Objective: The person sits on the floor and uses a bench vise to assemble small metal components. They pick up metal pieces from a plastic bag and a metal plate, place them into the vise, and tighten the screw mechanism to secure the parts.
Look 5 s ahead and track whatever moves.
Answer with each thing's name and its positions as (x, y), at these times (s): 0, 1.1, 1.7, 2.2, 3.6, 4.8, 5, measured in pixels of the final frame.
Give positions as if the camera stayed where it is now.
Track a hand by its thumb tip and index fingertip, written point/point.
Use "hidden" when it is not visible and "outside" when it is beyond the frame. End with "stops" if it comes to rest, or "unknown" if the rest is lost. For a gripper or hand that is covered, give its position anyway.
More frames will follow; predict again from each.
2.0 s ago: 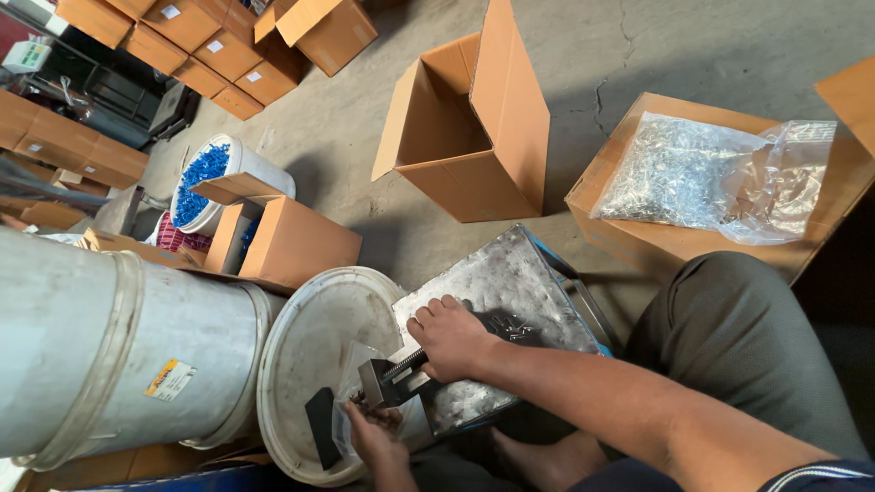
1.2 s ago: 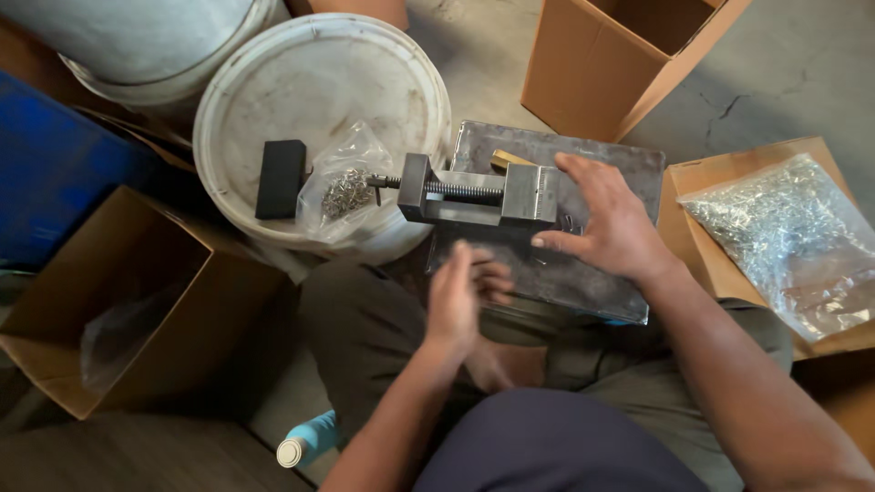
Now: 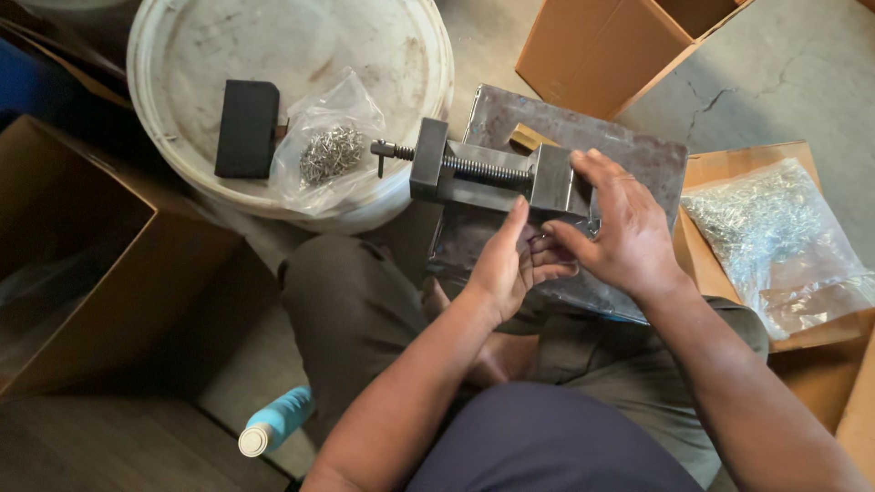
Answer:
handful of small metal pins: (535, 249) (399, 197) (394, 202) (422, 240) (539, 249) stops
left hand: (514, 200)/(563, 231) (382, 165)/(390, 175) (375, 169)/(384, 181) (398, 203)/(413, 217) (524, 214)/(553, 215) stops
right hand: (556, 229)/(580, 160) (575, 229)/(612, 155) (570, 227)/(601, 158) (572, 229)/(602, 157) (554, 236)/(572, 171) (558, 218)/(563, 175) (557, 226)/(566, 172)

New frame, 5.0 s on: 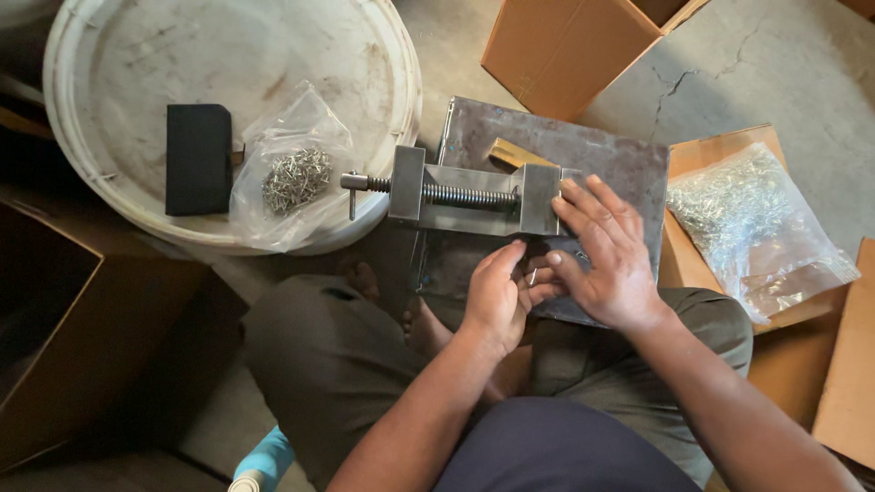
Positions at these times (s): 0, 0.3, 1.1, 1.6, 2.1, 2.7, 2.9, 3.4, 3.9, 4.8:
steel bench vise: (480, 198) (480, 198) (488, 206) (487, 207) (490, 209) (485, 211) (505, 185) stops
handful of small metal pins: (529, 276) (529, 276) (535, 287) hidden hidden hidden hidden hidden (546, 282) (537, 277)
left hand: (516, 240)/(542, 242) (516, 243)/(548, 247) (529, 248)/(558, 257) (538, 254)/(564, 258) (541, 258)/(569, 259) (548, 263)/(572, 266) (545, 258)/(567, 268) (546, 262)/(566, 268) (531, 250)/(563, 250) (533, 245)/(550, 253)
right hand: (555, 254)/(562, 200) (579, 220)/(585, 181) (531, 255)/(549, 168) (529, 257)/(541, 172) (489, 232)/(499, 199) (483, 226)/(497, 215) (490, 217)/(491, 173) (558, 265)/(582, 164) (558, 270)/(572, 202) (629, 289)/(622, 264)

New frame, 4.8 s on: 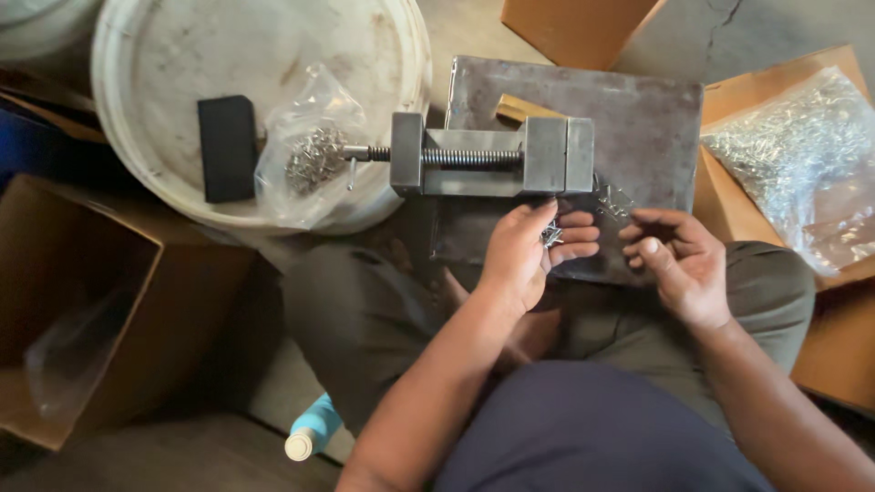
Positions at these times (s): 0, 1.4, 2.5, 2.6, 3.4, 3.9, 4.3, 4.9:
small bent metal pin: hidden hidden (546, 200) (554, 199) (588, 227) (586, 200) (569, 126) (549, 149)
left hand: (545, 202)/(565, 210) (245, 85)/(259, 104) (415, 196)/(407, 177) (532, 228)/(525, 194) (600, 226)/(605, 215) (594, 210)/(596, 198) (563, 218)/(550, 205) (558, 227)/(547, 210)
right hand: (652, 242)/(645, 216) (649, 208)/(629, 208) (566, 202)/(559, 205) (570, 197)/(562, 205) (594, 234)/(586, 217) (589, 206)/(588, 201) (580, 136)/(586, 120) (572, 152)/(572, 137)

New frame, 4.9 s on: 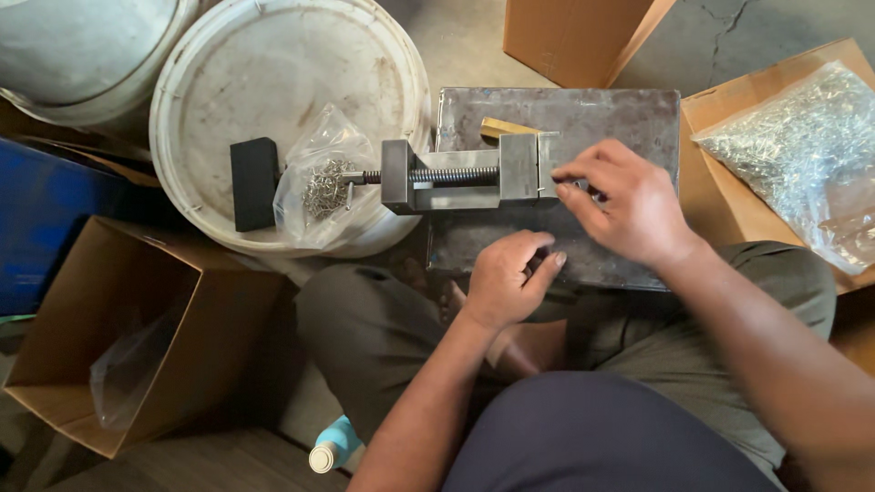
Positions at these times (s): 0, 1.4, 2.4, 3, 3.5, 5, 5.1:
small bent metal pin: hidden hidden hidden hidden hidden (636, 188) (606, 178)
left hand: (562, 257)/(551, 243) (312, 165)/(314, 168) (298, 180)/(352, 174) (278, 151)/(313, 125) (366, 175)/(372, 197) (344, 172)/(342, 169) (318, 158)/(326, 156)
right hand: (564, 190)/(562, 176) (539, 232)/(549, 170) (541, 228)/(561, 158) (647, 235)/(661, 201) (637, 205)/(631, 194) (647, 183)/(655, 173) (621, 177)/(631, 166)

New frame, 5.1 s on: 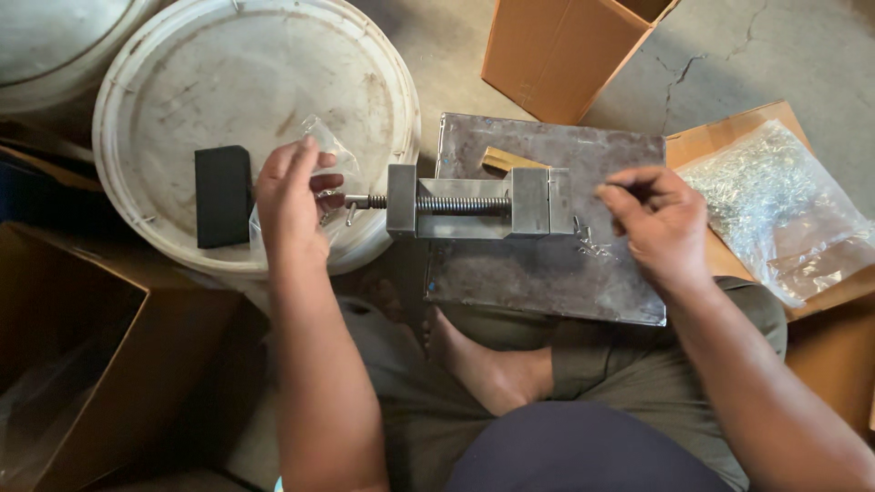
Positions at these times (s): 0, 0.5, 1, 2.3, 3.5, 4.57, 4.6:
small bent metal pin: (596, 193) (564, 157) (555, 206) (559, 187) (544, 181) stops
left hand: (309, 141)/(314, 142) (290, 128)/(293, 132) (536, 214)/(544, 213) (547, 239)/(536, 210) (523, 182)/(514, 171) (550, 197)/(533, 181) (552, 197)/(535, 181)
right hand: (606, 193)/(615, 184) (567, 157)/(571, 149) (551, 209)/(556, 205) (573, 200)/(568, 185) (593, 242)/(597, 235) (600, 238)/(603, 236) (601, 236)/(604, 235)

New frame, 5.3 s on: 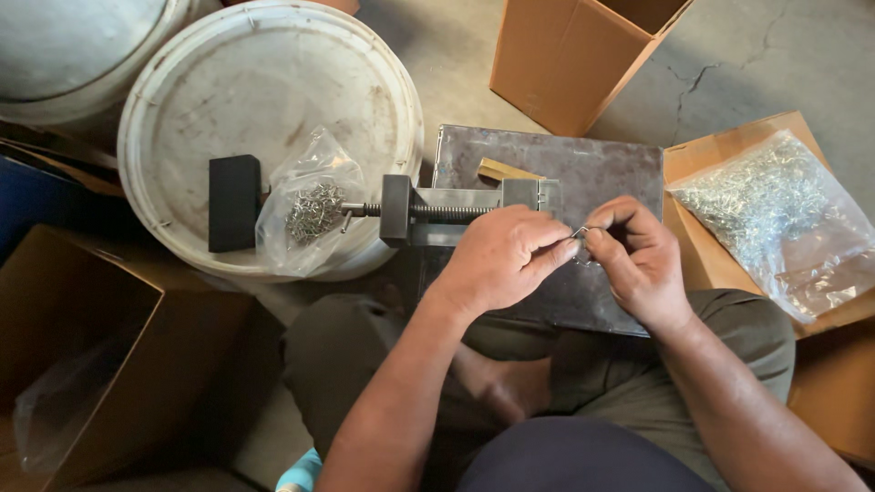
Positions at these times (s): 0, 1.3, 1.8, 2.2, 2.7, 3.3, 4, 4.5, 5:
small bent metal pin: (580, 232) (529, 197) stops
small bent metal pin: hidden hidden hidden (562, 245) (590, 237) (574, 230) (566, 225) stops
left hand: (577, 249)/(560, 249) (500, 182)/(490, 167) (495, 180)/(486, 165) (499, 181)/(488, 164) (586, 261)/(552, 238) (574, 242)/(561, 247) (569, 234)/(556, 233) (561, 231)/(556, 224) (558, 234)/(554, 216)
right hand: (593, 232)/(593, 229) (569, 196)/(568, 182) (572, 257)/(572, 246) (565, 257)/(569, 248) (592, 221)/(592, 216) (593, 224)/(590, 219) (578, 229)/(579, 220) (579, 229)/(582, 219) (576, 225)/(584, 214)

